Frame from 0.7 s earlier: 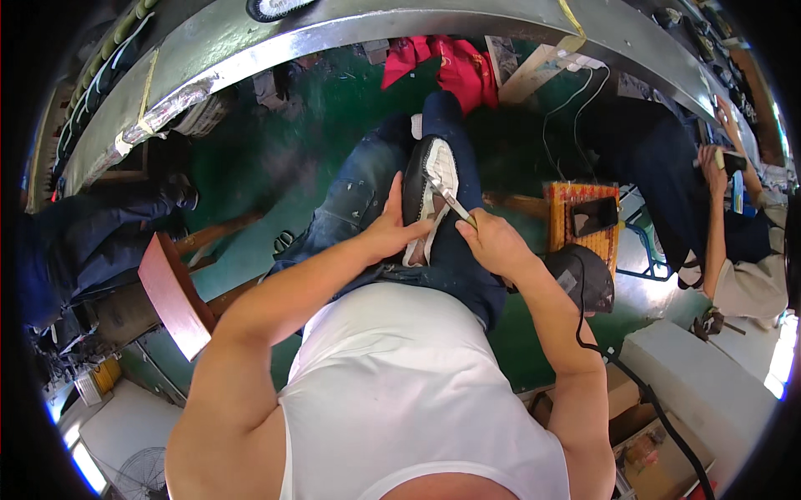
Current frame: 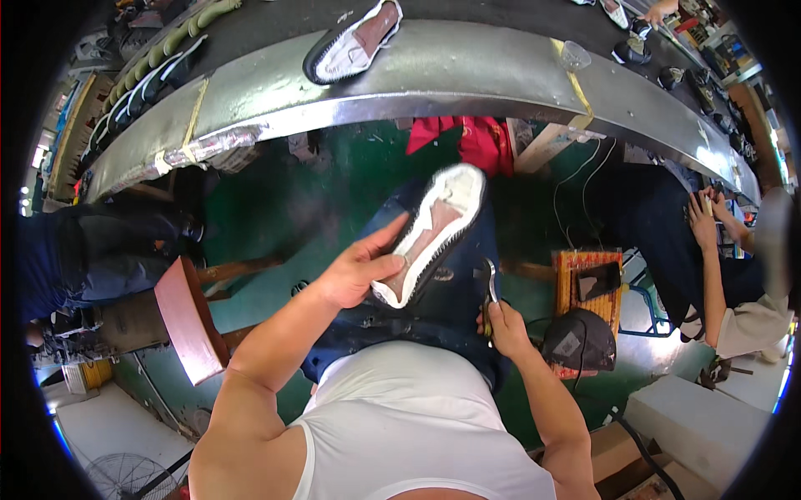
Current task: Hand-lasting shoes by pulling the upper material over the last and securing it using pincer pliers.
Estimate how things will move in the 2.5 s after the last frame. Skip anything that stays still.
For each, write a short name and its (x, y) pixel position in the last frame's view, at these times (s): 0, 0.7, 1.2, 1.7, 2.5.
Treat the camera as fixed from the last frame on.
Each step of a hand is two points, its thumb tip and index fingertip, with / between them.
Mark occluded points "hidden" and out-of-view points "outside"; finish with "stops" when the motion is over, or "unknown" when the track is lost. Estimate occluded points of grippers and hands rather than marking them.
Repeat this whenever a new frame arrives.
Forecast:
black and olive shoe with white lining: (429, 235) outside (486, 7) (498, 9) (498, 9)
metal lasting pincer pliers: (491, 294) (486, 279) (489, 261) (484, 271) (577, 155)
black shoe with white lining on a pink last: (354, 44) (354, 44) (354, 44) (346, 72) (265, 91)
left hand: (401, 260)/(408, 221) outside (457, 6)/outside (342, 57)/(315, 49) (354, 58)/(348, 31)
right hand: (491, 303)/(482, 315) (493, 292)/(478, 304) (498, 274)/(480, 290) (492, 280)/(477, 295) (554, 177)/(562, 165)

